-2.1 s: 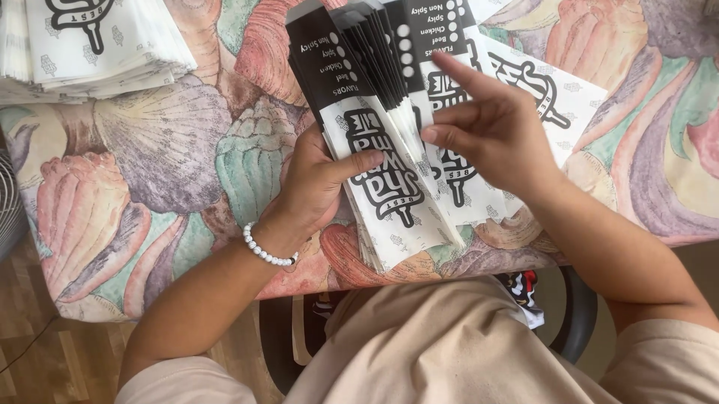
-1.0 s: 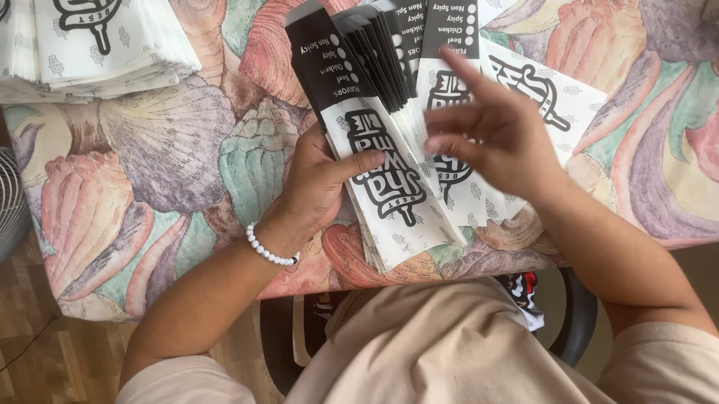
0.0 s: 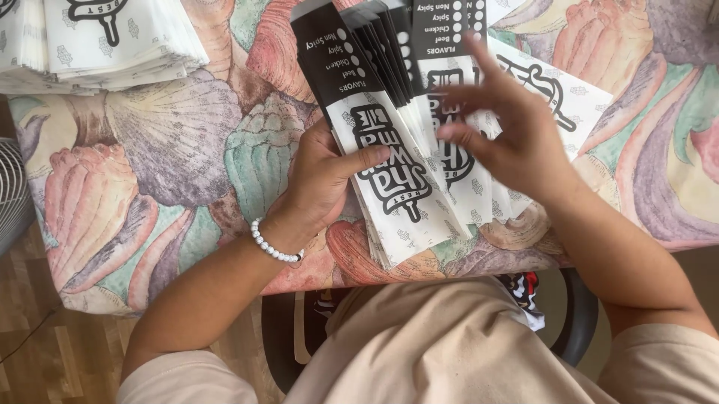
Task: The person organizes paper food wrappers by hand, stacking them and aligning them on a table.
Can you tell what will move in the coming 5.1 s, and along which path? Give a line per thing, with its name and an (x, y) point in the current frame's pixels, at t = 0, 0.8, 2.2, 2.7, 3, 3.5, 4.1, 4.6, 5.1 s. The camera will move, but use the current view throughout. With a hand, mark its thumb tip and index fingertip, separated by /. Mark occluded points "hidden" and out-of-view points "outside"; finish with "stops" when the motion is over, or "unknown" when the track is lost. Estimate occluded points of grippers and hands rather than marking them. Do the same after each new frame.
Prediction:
left hand: (389, 153)/(374, 117) (389, 150)/(371, 116) (388, 148)/(373, 114) (389, 150)/(373, 114) (391, 153)/(377, 123) (390, 153)/(377, 127) stops
right hand: (438, 130)/(474, 35) (436, 125)/(459, 50) (442, 137)/(449, 80) (446, 131)/(472, 49) (447, 115)/(494, 25) (456, 109)/(507, 19) (463, 111)/(519, 12) (457, 125)/(482, 48) (443, 144)/(455, 68)

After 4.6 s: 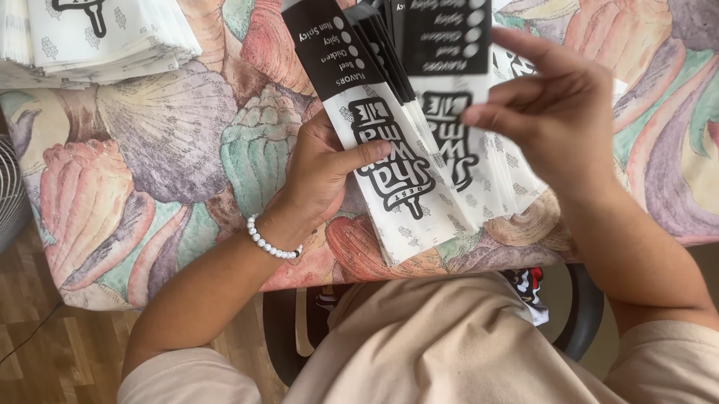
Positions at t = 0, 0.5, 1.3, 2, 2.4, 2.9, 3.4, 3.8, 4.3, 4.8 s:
left hand: (391, 150)/(374, 125) (392, 151)/(375, 127) (391, 151)/(375, 125) (389, 146)/(371, 113) (390, 148)/(369, 112) (396, 150)/(384, 123) (390, 146)/(378, 112) (391, 147)/(375, 114) (392, 148)/(382, 117) (388, 144)/(376, 111)
right hand: (460, 119)/(488, 36) (446, 139)/(459, 58) (461, 124)/(493, 35) (478, 90)/(535, 6) (459, 95)/(503, 25) (441, 139)/(456, 67) (464, 104)/(498, 27) (451, 130)/(467, 63) (448, 131)/(474, 44) (453, 110)/(487, 39)

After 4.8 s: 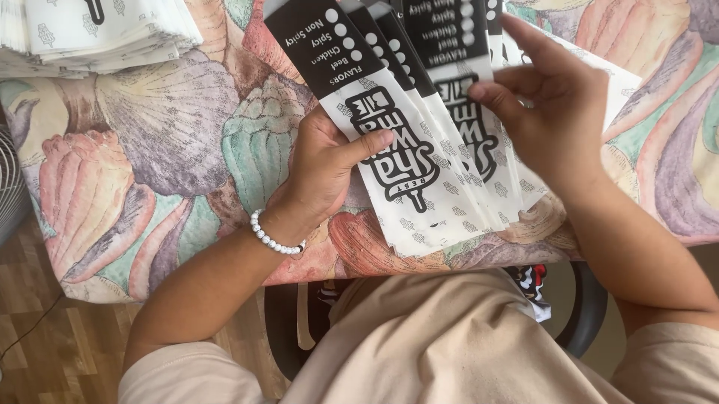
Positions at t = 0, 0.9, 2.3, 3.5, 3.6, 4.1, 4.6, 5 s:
stack of black-and-white shawarma wrappers: (402, 121) (407, 122) (405, 120) (425, 113) (425, 110) (424, 92) (451, 121) (439, 150)
left hand: (395, 137)/(383, 103) (398, 139)/(390, 114) (396, 134)/(386, 100) (397, 133)/(392, 109) (397, 132)/(393, 111) (402, 131)/(374, 143) (435, 256)/(527, 180) (417, 237)/(469, 137)
right hand: (462, 102)/(500, 28) (454, 129)/(479, 52) (472, 103)/(537, 8) (472, 83)/(513, 16) (455, 103)/(509, 12) (484, 84)/(509, 17) (480, 78)/(484, 46) (508, 80)/(504, 42)

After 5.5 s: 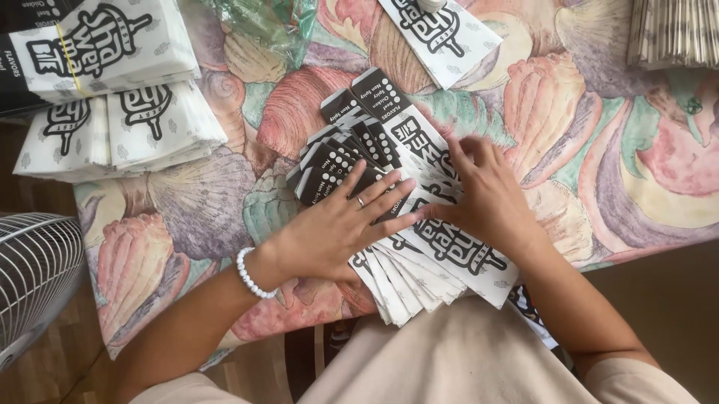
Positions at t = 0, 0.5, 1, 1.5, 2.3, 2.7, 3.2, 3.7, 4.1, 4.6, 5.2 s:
stack of black-and-white shawarma wrappers: (399, 193) (412, 192) (412, 110) (389, 74) (370, 77) (382, 83) (380, 149) (389, 179) (389, 159) (347, 166) (412, 185)
left hand: (362, 290)/(418, 211) (388, 242)/(419, 145) (409, 214)/(274, 68) (421, 86)/(347, 11) (401, 74)/(324, 17) (415, 99)/(349, 37) (423, 184)/(380, 41) (409, 230)/(401, 102) (438, 213)/(421, 81) (384, 218)/(395, 110) (268, 231)/(227, 141)
right hand: (413, 214)/(443, 130) (404, 196)/(409, 133) (435, 121)/(465, 53) (419, 106)/(403, 28) (405, 82)/(386, 44) (395, 86)/(382, 71) (392, 216)/(403, 83) (354, 203)/(433, 108) (365, 216)/(447, 85) (366, 168)/(342, 107) (396, 156)/(415, 161)

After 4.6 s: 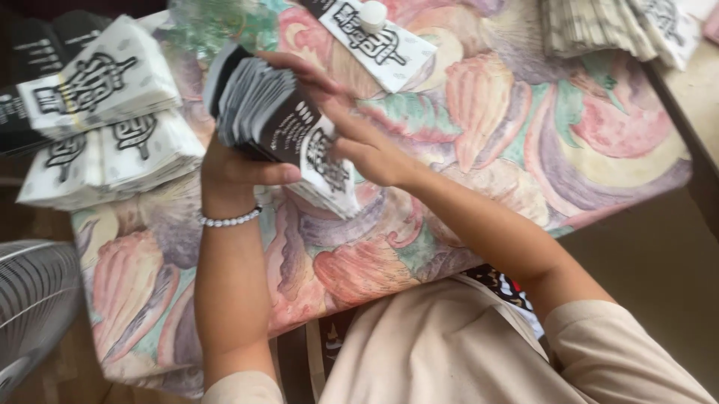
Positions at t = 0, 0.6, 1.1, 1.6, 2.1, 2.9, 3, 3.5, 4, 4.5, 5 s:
stack of black-and-white shawarma wrappers: (294, 135) (371, 167) (365, 162) (360, 164) (364, 161) (334, 90) (331, 97) (332, 81) (336, 90) (340, 90) (348, 93)
left hand: (323, 165)/(313, 72) (235, 199)/(196, 129) (324, 214)/(316, 142) (313, 205)/(306, 164) (317, 211)/(308, 163) (366, 135)/(306, 101) (358, 138)/(305, 107) (355, 132)/(303, 114) (353, 139)/(289, 104) (354, 135)/(303, 109) (348, 127)/(310, 110)
right hand: (318, 144)/(291, 96) (352, 143)/(371, 146) (425, 197)/(373, 105) (423, 188)/(363, 113) (405, 197)/(355, 113) (364, 119)/(355, 66) (367, 131)/(355, 82) (318, 164)/(399, 17) unknown

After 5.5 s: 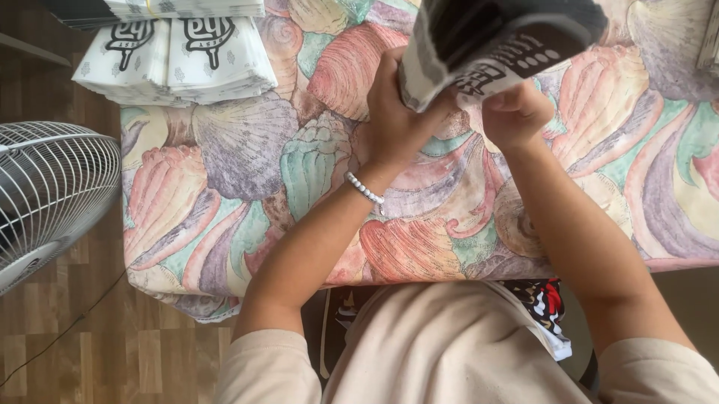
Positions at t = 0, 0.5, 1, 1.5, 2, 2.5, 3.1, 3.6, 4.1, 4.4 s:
stack of black-and-white shawarma wrappers: (472, 54) (460, 40) (439, 39) (430, 103) (464, 131) (457, 125) (453, 123) (458, 125) stops
left hand: (466, 101)/(428, 71) (451, 89)/(423, 77) (442, 85)/(410, 62) (500, 221)/(469, 168) (412, 179)/(425, 81) (411, 144)/(402, 108) (382, 141)/(417, 58) (384, 151)/(429, 55) (385, 147)/(435, 59) (386, 145)/(433, 62)
right hand: (480, 99)/(487, 112) (474, 98)/(472, 79) (463, 69)/(450, 23) (470, 95)/(460, 96) (500, 173)/(473, 80) (507, 177)/(478, 75) (516, 175)/(490, 69) (530, 175)/(505, 71) (538, 176)/(506, 72) (532, 175)/(498, 72)

